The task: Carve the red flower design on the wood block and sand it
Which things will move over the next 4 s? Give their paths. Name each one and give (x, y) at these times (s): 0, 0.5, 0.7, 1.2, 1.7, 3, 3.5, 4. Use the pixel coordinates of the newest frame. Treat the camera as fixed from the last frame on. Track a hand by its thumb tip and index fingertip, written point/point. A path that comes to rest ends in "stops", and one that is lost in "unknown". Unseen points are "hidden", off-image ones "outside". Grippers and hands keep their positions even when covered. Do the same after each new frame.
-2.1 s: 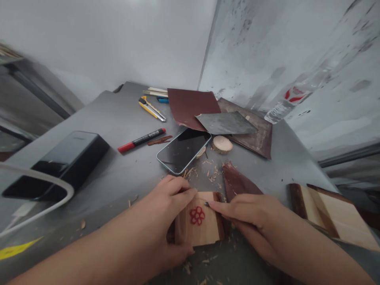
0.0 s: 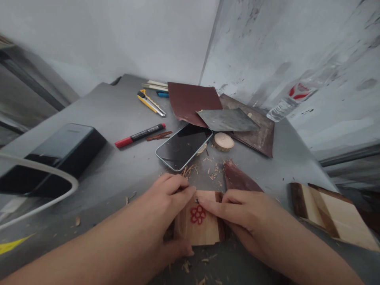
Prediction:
wood block with red flower design: (200, 218) (200, 219) (200, 219) (201, 219) (202, 219) hidden (181, 197) (183, 209)
wooden-handled carving knife: (199, 201) (236, 204) (227, 205) (217, 206) (224, 202) (218, 183) (218, 183) hidden
worn brown sandpaper piece with green backing: (240, 182) (240, 182) (240, 182) (240, 182) (240, 182) (252, 216) (265, 218) (243, 195)
left hand: (192, 239)/(196, 212) (193, 244)/(193, 192) (193, 253)/(187, 210) (192, 243)/(197, 203) (191, 242)/(196, 200) unknown
right hand: (226, 215)/(199, 208) (242, 209)/(226, 199) (237, 208)/(221, 205) (225, 209)/(215, 215) (231, 201)/(217, 203) (236, 176)/(249, 154) (261, 166)/(268, 169) (238, 262)/(246, 247)

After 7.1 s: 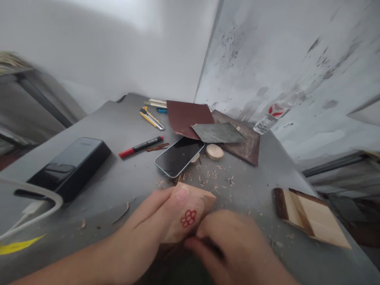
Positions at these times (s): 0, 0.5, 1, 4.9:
wood block with red flower design: (189, 215) (189, 213) (190, 210) (192, 200)
worn brown sandpaper piece with green backing: (213, 247) (220, 232) (231, 224) (230, 209)
left hand: (192, 185)/(212, 224) (198, 187)/(204, 244) (199, 188)/(199, 251) (194, 205)/(210, 191)
right hand: (199, 231)/(204, 240) (198, 225)/(202, 236) (200, 221)/(205, 231) (238, 185)/(230, 180)

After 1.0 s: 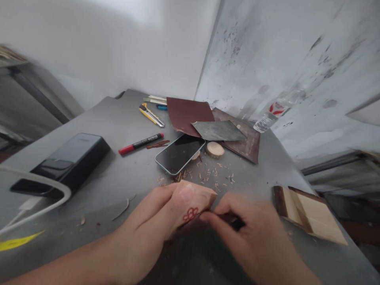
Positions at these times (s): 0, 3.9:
wood block with red flower design: (192, 207) (194, 198)
worn brown sandpaper piece with green backing: (232, 222) (231, 207)
left hand: (202, 186)/(202, 248) (197, 202)/(212, 189)
right hand: (201, 219)/(205, 229) (239, 184)/(231, 179)

